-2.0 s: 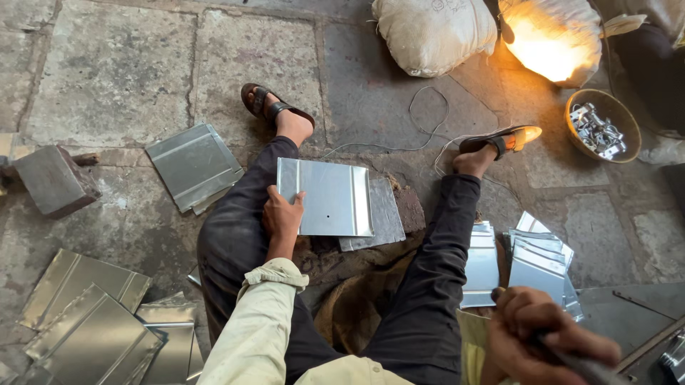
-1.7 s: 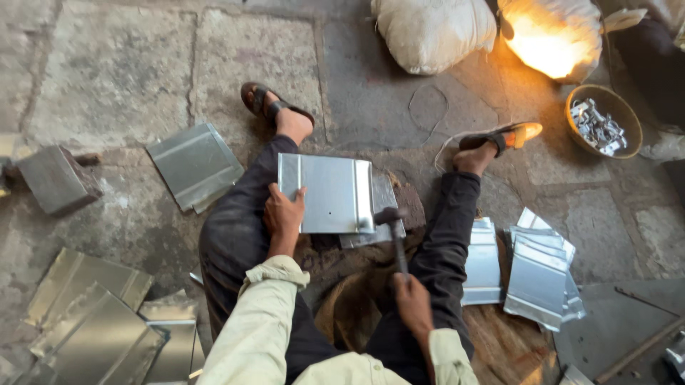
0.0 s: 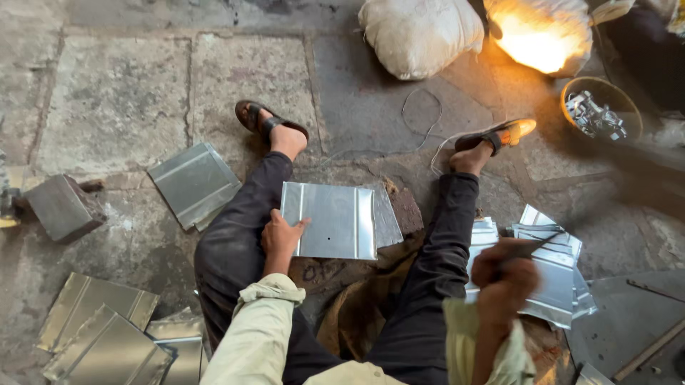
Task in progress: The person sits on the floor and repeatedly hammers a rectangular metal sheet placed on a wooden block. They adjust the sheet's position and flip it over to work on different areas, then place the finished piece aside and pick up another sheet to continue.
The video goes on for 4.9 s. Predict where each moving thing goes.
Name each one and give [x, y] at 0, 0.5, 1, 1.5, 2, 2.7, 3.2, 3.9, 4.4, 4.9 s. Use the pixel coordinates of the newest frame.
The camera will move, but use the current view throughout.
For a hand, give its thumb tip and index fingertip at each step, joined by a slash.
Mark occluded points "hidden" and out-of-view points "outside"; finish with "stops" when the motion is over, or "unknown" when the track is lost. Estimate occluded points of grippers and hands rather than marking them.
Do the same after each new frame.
dark iron hammer: [594, 209] [408, 219] [438, 232] [631, 287] [425, 188] [437, 186] [414, 188] [414, 184] [398, 215] [431, 213]
left hand: [309, 221]/[281, 221] [308, 225]/[279, 212] [308, 237]/[270, 209] [310, 241]/[275, 207] [307, 242]/[283, 208] [310, 242]/[285, 207] [317, 247]/[285, 209] [320, 247]/[288, 205] [322, 249]/[294, 207] [323, 244]/[294, 205]
right hand: [528, 267]/[501, 256] [418, 261]/[413, 269] [463, 263]/[455, 248] [544, 279]/[521, 251] [442, 229]/[431, 242] [429, 232]/[424, 247] [423, 231]/[416, 244] [422, 230]/[413, 239] [410, 244]/[407, 251] [418, 257]/[411, 259]

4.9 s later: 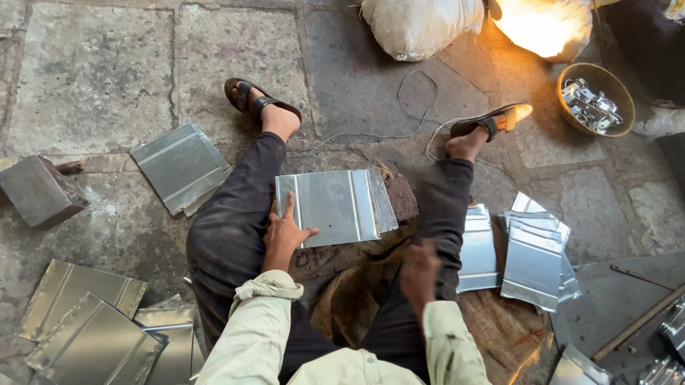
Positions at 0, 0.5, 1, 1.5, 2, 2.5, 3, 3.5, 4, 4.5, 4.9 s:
ribbed silver metal sheet with a small hole: [326, 209] [328, 206] [327, 205] [327, 205] [326, 205] [326, 203] [323, 202] [323, 193] [323, 191] [324, 190] [328, 196]
dark iron hammer: [429, 203] [577, 247] [482, 178] [406, 211] [430, 224] [536, 228] [412, 212] [393, 230] [476, 252] [401, 230] [405, 230]
left hand: [318, 232]/[288, 191] [319, 232]/[289, 190] [318, 230]/[288, 189] [318, 228]/[288, 189] [317, 231]/[287, 194] [315, 226]/[287, 188] [314, 226]/[283, 192] [311, 216]/[283, 182] [311, 215]/[283, 183] [306, 216]/[276, 186] [286, 196]/[282, 201]
right hand: [415, 247]/[408, 248] [490, 269]/[472, 255] [468, 244]/[447, 251] [410, 247]/[406, 255] [415, 261]/[414, 261] [495, 284]/[479, 263] [419, 261]/[411, 274] [401, 260]/[399, 268] [440, 278]/[428, 274] [401, 264]/[401, 276] [405, 265]/[404, 280]

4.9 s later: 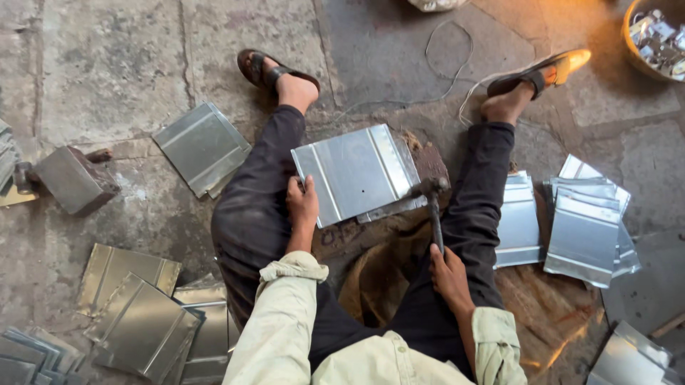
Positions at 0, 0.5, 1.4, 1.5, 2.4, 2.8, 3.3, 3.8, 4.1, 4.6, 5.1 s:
ribbed silver metal sheet with a small hole: [352, 175] [386, 162] [393, 199] [393, 198] [353, 155] [350, 153] [347, 149] [354, 150] stops
dark iron hammer: [433, 210] [437, 204] [458, 211] [460, 207] [425, 206] [395, 199] [402, 184] [428, 192] [413, 189] [405, 185] [428, 188]
left hand: [309, 178]/[305, 182] [378, 207]/[378, 202] [351, 194]/[348, 185] [354, 179]/[347, 171] [332, 160]/[315, 165] [347, 164]/[314, 157] [343, 162]/[311, 157] [350, 160]/[321, 152] [348, 155]/[316, 147] stops
right hand: [434, 246]/[433, 262] [445, 240]/[439, 258] [454, 240]/[446, 254] [455, 239]/[448, 253] [427, 247]/[424, 250] [403, 237]/[405, 220] [400, 197]/[404, 200] [411, 216]/[430, 191] [411, 203]/[424, 177] [406, 204]/[414, 178] [419, 209]/[432, 186]

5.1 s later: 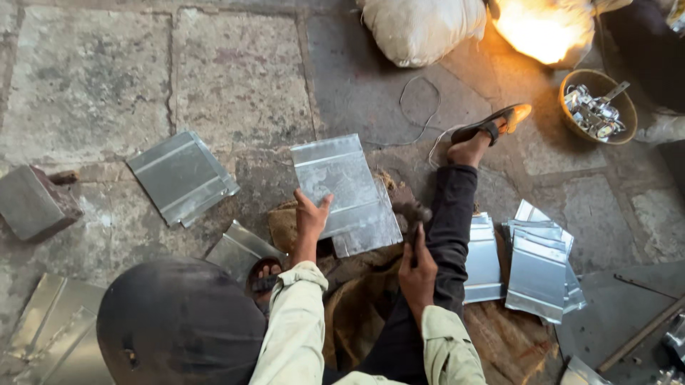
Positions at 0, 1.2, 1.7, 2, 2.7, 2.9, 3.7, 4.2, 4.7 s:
dark iron hammer: [413, 229] [382, 241] [377, 243] [376, 246] [399, 227] [387, 232] [387, 225] [357, 238] [366, 228]
left hand: [331, 197]/[299, 188] [333, 197]/[301, 189] [331, 197]/[295, 190] [325, 204]/[293, 199] [326, 197]/[298, 191] [329, 198]/[300, 192] [330, 196]/[299, 190] [328, 193]/[306, 188] [319, 187]/[313, 177]
right hand: [404, 248]/[417, 226] [382, 260]/[393, 234] [380, 259]/[381, 257] [381, 260]/[381, 265] [398, 249]/[396, 256] [392, 244]/[394, 248] [384, 249]/[384, 257] [363, 246]/[369, 253] [369, 249]/[373, 256]

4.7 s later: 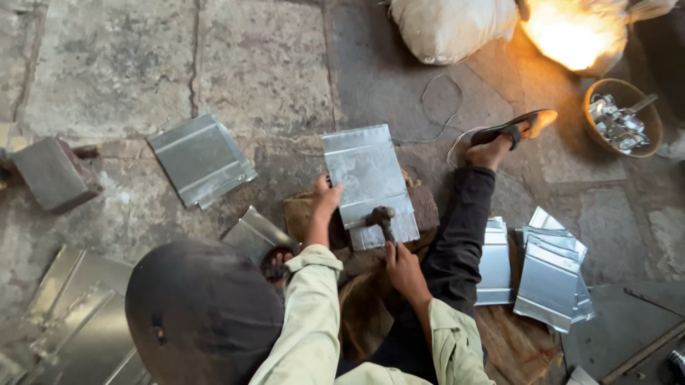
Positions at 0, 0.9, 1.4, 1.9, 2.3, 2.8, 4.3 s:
ribbed silver metal sheet with a small hole: [366, 176] [367, 176] [367, 180] [349, 189] [330, 185] [366, 206] [369, 202]
dark iron hammer: [386, 230] [368, 237] [390, 231] [416, 255] [416, 249] [433, 257] [430, 245]
left hand: [341, 185]/[335, 176] [343, 188]/[330, 176] [338, 191]/[329, 180] [326, 198]/[315, 191] [324, 193]/[295, 190] [382, 211]/[373, 206] [351, 195]/[327, 186]
right hand: [388, 250]/[392, 259] [377, 251]/[375, 252] [390, 251]/[389, 257] [418, 268]/[412, 284] [417, 263]/[410, 278] [436, 266]/[424, 283] [429, 266]/[429, 272]

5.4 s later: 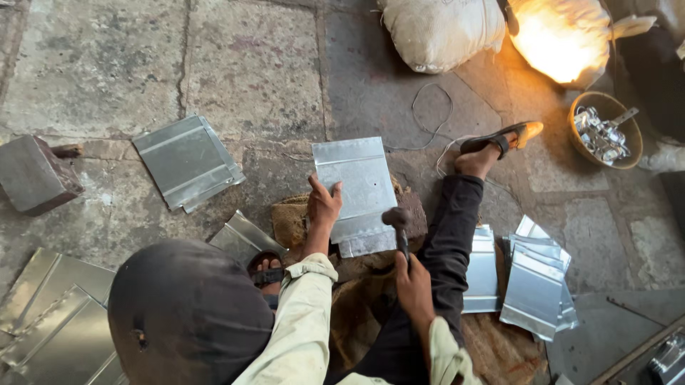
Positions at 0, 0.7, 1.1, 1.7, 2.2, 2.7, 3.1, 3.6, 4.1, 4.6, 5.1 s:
ribbed silver metal sheet with a small hole: [355, 188] [360, 186] [366, 190] [356, 188] [359, 190] [341, 191] [327, 192] [325, 194] [313, 191] [267, 122] outside
dark iron hammer: [401, 235] [407, 246] [378, 254] [368, 247] [366, 251] [401, 238] [443, 242] [400, 231] [403, 233] [415, 229] [408, 234]
left hand: [340, 183]/[317, 173] [344, 184]/[320, 174] [350, 187]/[326, 177] [341, 186]/[318, 176] [339, 188]/[317, 178] [326, 198]/[301, 188] [309, 194]/[283, 186] [305, 197]/[276, 190] [284, 190]/[271, 186] [241, 147]/[208, 138] outside
right hand: [399, 256]/[398, 263] [394, 269]/[392, 274] [384, 270]/[386, 273] [371, 274]/[370, 281] [372, 271]/[373, 278] [406, 268]/[398, 283] [436, 267]/[420, 266] [404, 253]/[398, 257] [405, 248]/[393, 266] [418, 242]/[405, 262] [415, 244]/[402, 263]

